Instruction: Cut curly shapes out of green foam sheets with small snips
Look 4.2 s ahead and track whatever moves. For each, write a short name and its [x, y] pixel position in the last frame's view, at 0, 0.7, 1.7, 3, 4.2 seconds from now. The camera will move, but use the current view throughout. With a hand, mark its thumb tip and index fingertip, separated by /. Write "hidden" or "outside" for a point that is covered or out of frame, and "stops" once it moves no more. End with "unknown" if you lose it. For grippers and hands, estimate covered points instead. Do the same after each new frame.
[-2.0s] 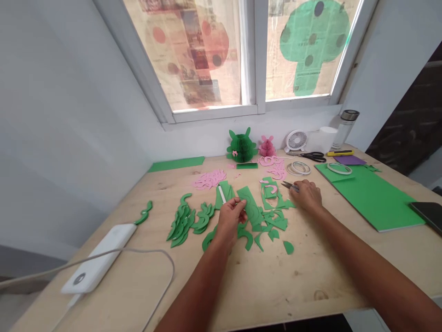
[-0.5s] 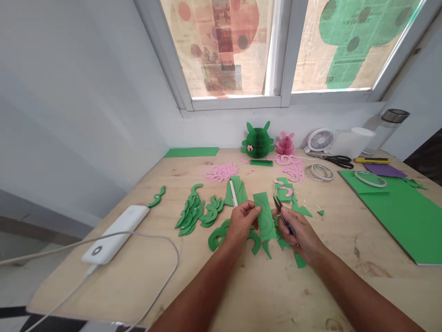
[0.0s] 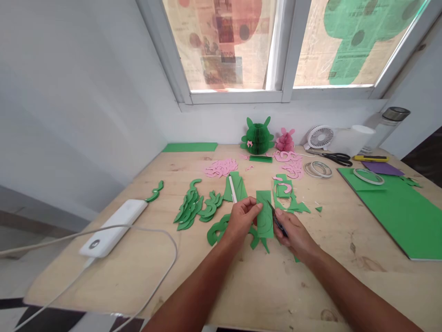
green foam strip with traced curls: [264, 214] [261, 210] [248, 198] [250, 201] [251, 202]
left hand: [266, 204]/[259, 211] [261, 200]/[254, 207] [263, 202]/[258, 202] [266, 205]/[264, 210] [267, 205]/[265, 209]
right hand: [274, 208]/[278, 231] [273, 210]/[277, 230] [280, 207]/[273, 215] [273, 212]/[269, 228] [273, 211]/[271, 229]

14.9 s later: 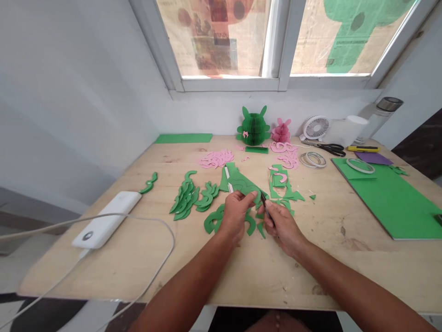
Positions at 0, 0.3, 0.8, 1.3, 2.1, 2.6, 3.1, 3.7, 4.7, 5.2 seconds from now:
left hand: [259, 193]/[255, 196] [259, 193]/[256, 198] [262, 196]/[258, 204] [259, 196]/[257, 205] [260, 194]/[258, 197] [261, 196]/[260, 200] [261, 194]/[259, 198] [260, 195]/[256, 201] [259, 195]/[254, 201] [257, 192]/[250, 200]

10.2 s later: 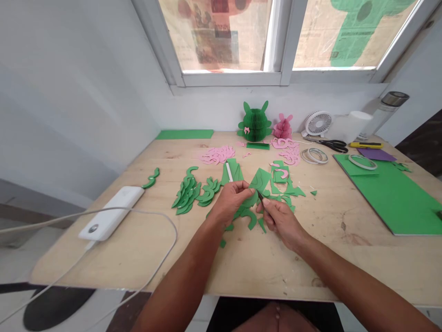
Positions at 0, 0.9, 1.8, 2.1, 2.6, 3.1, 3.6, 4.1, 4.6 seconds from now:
small dark snips: [264, 205] [265, 204] [268, 202] [269, 201] [271, 198] [272, 199] [271, 198] hidden hidden
left hand: [257, 190]/[251, 194] [257, 188]/[249, 195] [259, 189]/[254, 189] [259, 188]/[255, 194] [264, 196]/[254, 192] [263, 196]/[255, 194] [260, 187]/[253, 192] [261, 192]/[253, 194] [264, 194]/[257, 196]
right hand: [263, 198]/[258, 212] [265, 196]/[259, 210] [268, 194]/[270, 211] [269, 194]/[272, 213] [272, 192]/[274, 211] [272, 193]/[276, 211] [269, 196]/[275, 213] [271, 194]/[276, 212] [269, 195]/[267, 209]

